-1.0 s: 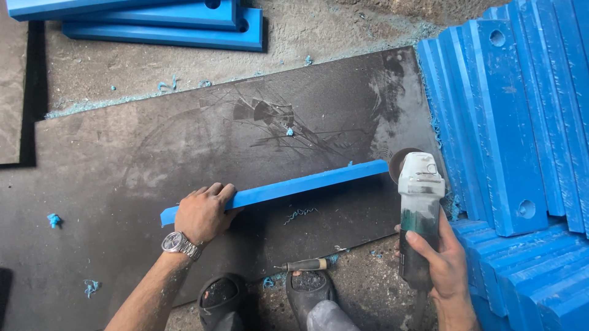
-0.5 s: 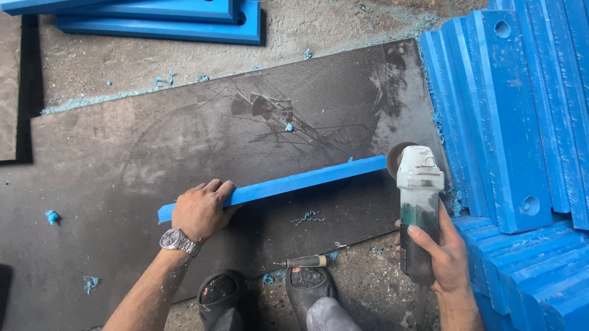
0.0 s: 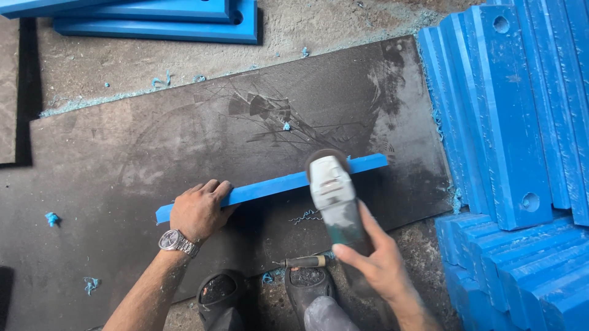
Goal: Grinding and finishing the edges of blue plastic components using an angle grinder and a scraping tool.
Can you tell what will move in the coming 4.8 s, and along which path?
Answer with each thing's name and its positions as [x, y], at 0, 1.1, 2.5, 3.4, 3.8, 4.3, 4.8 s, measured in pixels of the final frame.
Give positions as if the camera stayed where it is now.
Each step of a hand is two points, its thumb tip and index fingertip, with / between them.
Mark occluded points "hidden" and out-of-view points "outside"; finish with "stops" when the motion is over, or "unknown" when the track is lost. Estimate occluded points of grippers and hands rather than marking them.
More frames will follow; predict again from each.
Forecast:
white and green angle grinder: [341, 213] [380, 213] [276, 235] [291, 233] [261, 249] [261, 248] [280, 231]
long blue plastic bar: [272, 187] [268, 185] [308, 173] [303, 173] [306, 172] [303, 174] [299, 173]
left hand: [232, 208]/[225, 191] [218, 208]/[215, 193] [215, 219]/[211, 197] [214, 222]/[207, 200] stops
right hand: [340, 245]/[360, 198] [370, 242]/[380, 200] [277, 270]/[282, 217] [294, 264]/[296, 217] [266, 284]/[264, 227] [267, 275]/[269, 226] [282, 252]/[285, 213]

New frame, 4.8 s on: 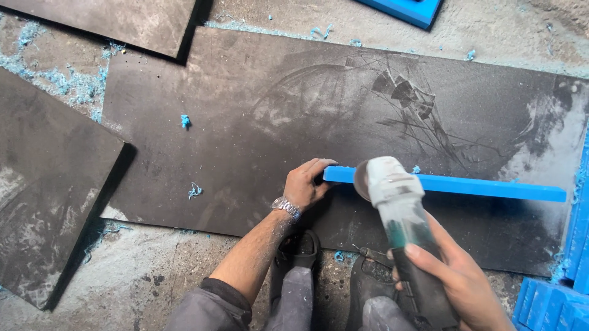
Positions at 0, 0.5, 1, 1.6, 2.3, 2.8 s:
white and green angle grinder: [405, 230] [406, 240] [575, 280] [584, 276] outside outside
long blue plastic bar: [445, 184] [447, 187] [444, 188] [445, 187] [514, 142] outside
left hand: [329, 184]/[334, 163] [327, 184]/[336, 164] [358, 187]/[367, 165] [369, 185]/[376, 165] [411, 182]/[431, 159] outside
right hand: [408, 252]/[411, 214] [410, 264]/[410, 219] [580, 293]/[570, 268] [582, 290]/[570, 262] [567, 330]/[560, 285] outside/[536, 316]

